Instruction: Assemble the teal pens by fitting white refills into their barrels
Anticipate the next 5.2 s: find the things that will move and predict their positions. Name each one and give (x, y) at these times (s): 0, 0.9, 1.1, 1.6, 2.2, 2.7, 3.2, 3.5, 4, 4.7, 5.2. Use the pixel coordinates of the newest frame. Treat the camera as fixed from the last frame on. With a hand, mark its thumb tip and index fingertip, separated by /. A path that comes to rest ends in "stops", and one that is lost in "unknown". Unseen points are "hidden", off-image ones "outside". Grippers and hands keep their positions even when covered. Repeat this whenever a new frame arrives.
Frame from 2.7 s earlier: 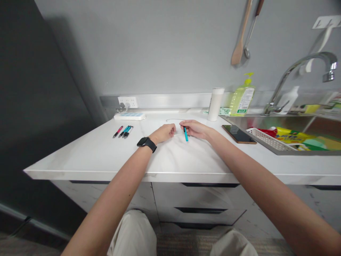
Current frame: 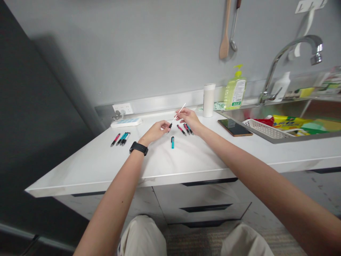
teal pen barrel: (173, 142) (173, 142) (173, 142) (166, 132) (181, 113) (177, 117) (178, 116) stops
black pen grip with tip: (170, 127) (169, 125) (165, 123) (161, 124) (165, 126) (170, 127) (172, 127) (172, 128) (172, 127) (174, 128) (175, 128)
white pen refill: (178, 114) (171, 120) (167, 118) (163, 118) (170, 122) (172, 123) (174, 123) hidden hidden hidden hidden
left hand: (171, 130)/(171, 128) (170, 129)/(170, 126) (165, 128)/(165, 124) (163, 127)/(162, 124) (164, 130)/(166, 128) (172, 131)/(170, 128) (174, 132)/(172, 130) (175, 135)/(173, 131) (175, 134)/(172, 131) (176, 136)/(175, 136) (177, 137)/(174, 135)
right hand: (177, 115)/(176, 113) (178, 117)/(176, 115) (178, 135)/(171, 136) (172, 128)/(171, 126) (186, 109)/(187, 104) (180, 114)/(182, 107) (181, 111)/(181, 108) (179, 114)/(180, 113) (179, 111)/(182, 111) stops

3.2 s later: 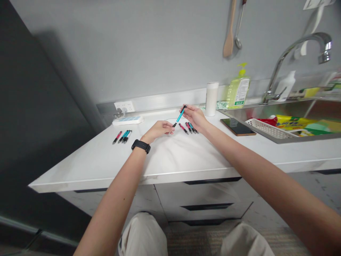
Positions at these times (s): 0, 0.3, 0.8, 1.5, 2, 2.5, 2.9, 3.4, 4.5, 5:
teal pen barrel: (181, 114) (181, 115) (181, 113) (181, 114) (183, 113) (182, 113) (184, 111) (183, 112) (191, 107) (188, 109)
right hand: (183, 109)/(184, 107) (181, 112)/(183, 111) (182, 109)/(184, 109) (182, 109)/(184, 109) (182, 109)/(186, 108) (181, 110)/(184, 109) (184, 108)/(188, 107) (184, 110)/(186, 108) (194, 103)/(197, 103) (189, 104)/(194, 103)

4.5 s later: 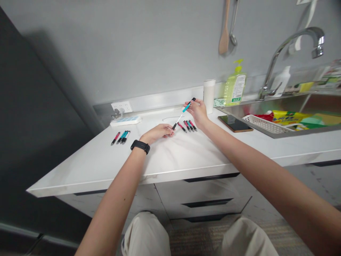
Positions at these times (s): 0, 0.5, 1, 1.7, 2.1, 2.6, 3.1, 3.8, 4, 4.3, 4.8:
teal pen barrel: (189, 105) (186, 107) (181, 110) (181, 110) (183, 108) (180, 110) (179, 119) (180, 115) (181, 111) (182, 107) (189, 107)
black pen grip with tip: (174, 127) (175, 126) (175, 125) (176, 125) (175, 123) (174, 124) (168, 138) (170, 133) (172, 130) stops
white pen refill: (179, 119) (179, 119) (177, 120) (177, 120) (177, 118) (175, 124) (173, 130) (174, 126) (175, 123) (176, 121) (173, 120)
left hand: (174, 132)/(175, 132) (175, 132)/(175, 132) (176, 131)/(176, 132) (178, 132)/(178, 131) (177, 130)/(175, 130) (176, 130)/(174, 133) (176, 130)/(171, 131) (174, 138)/(173, 131) (176, 133)/(173, 128) (176, 132)/(173, 127) (174, 130)/(171, 125)
right hand: (191, 101)/(194, 100) (187, 102)/(191, 101) (181, 106)/(185, 104) (181, 107)/(184, 105) (183, 106)/(187, 105) (180, 107)/(182, 105) (179, 117)/(181, 114) (180, 114)/(183, 111) (181, 111)/(184, 108) (181, 105)/(185, 102) (188, 103)/(193, 98)

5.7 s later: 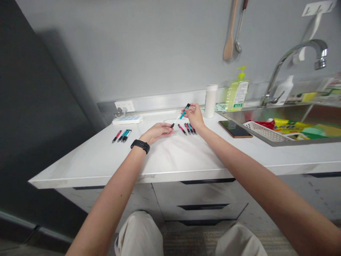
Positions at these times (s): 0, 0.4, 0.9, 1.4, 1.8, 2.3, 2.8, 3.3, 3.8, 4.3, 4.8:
teal pen barrel: (185, 111) (188, 108) (185, 108) (185, 108) (180, 111) (180, 112) (181, 111) (180, 114) (179, 113) (179, 114) (184, 109)
left hand: (173, 131)/(173, 128) (174, 130)/(171, 127) (175, 132)/(173, 130) (175, 132)/(174, 130) (177, 134)/(177, 129) (177, 132)/(176, 129) (176, 131)/(175, 129) (178, 134)/(178, 134) stops
right hand: (184, 108)/(189, 106) (189, 104)/(194, 104) (184, 104)/(190, 104) (185, 104)/(190, 104) (179, 109)/(183, 108) (178, 109)/(182, 109) (179, 110)/(182, 109) (179, 111)/(181, 111) (178, 111)/(180, 109) (178, 111)/(180, 110) (184, 106)/(187, 106)

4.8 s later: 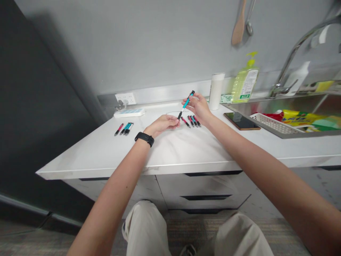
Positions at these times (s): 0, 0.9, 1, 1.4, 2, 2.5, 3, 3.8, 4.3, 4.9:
teal pen barrel: (188, 100) (188, 101) (187, 102) (187, 101) (184, 105) (183, 105) (186, 102) (181, 107) (183, 105) (185, 104)
black pen grip with tip: (180, 115) (181, 114) (181, 115) (180, 115) (180, 121) (176, 119) stops
left hand: (181, 123)/(180, 124) (181, 123)/(179, 120) (181, 123)/(181, 119) (180, 122)/(179, 122) (182, 129)/(181, 127) (177, 127)/(178, 124) stops
right hand: (188, 96)/(191, 96) (187, 99)/(190, 98) (187, 100)/(190, 98) (186, 100)/(189, 98) (183, 104)/(186, 103) (182, 104)/(186, 99) (184, 99)/(186, 95) (179, 105)/(182, 102) (182, 101)/(184, 99) (183, 101)/(188, 99)

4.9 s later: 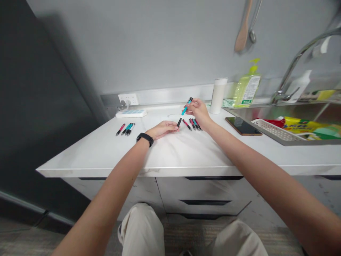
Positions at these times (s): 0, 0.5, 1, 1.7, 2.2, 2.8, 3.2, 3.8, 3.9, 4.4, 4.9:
teal pen barrel: (187, 107) (183, 110) (186, 108) (187, 116) (187, 119) stops
left hand: (179, 129)/(178, 129) (179, 130)/(179, 130) (178, 128)/(178, 128) (174, 126)/(172, 128) stops
right hand: (186, 104)/(190, 102) (182, 109)/(185, 104) (184, 107)/(189, 104) (187, 116)/(188, 114) (185, 122)/(185, 119) (186, 120)/(186, 116) (185, 122)/(186, 119) (185, 120)/(186, 118) (185, 122)/(186, 117) (184, 120)/(186, 119) (183, 119)/(187, 121)

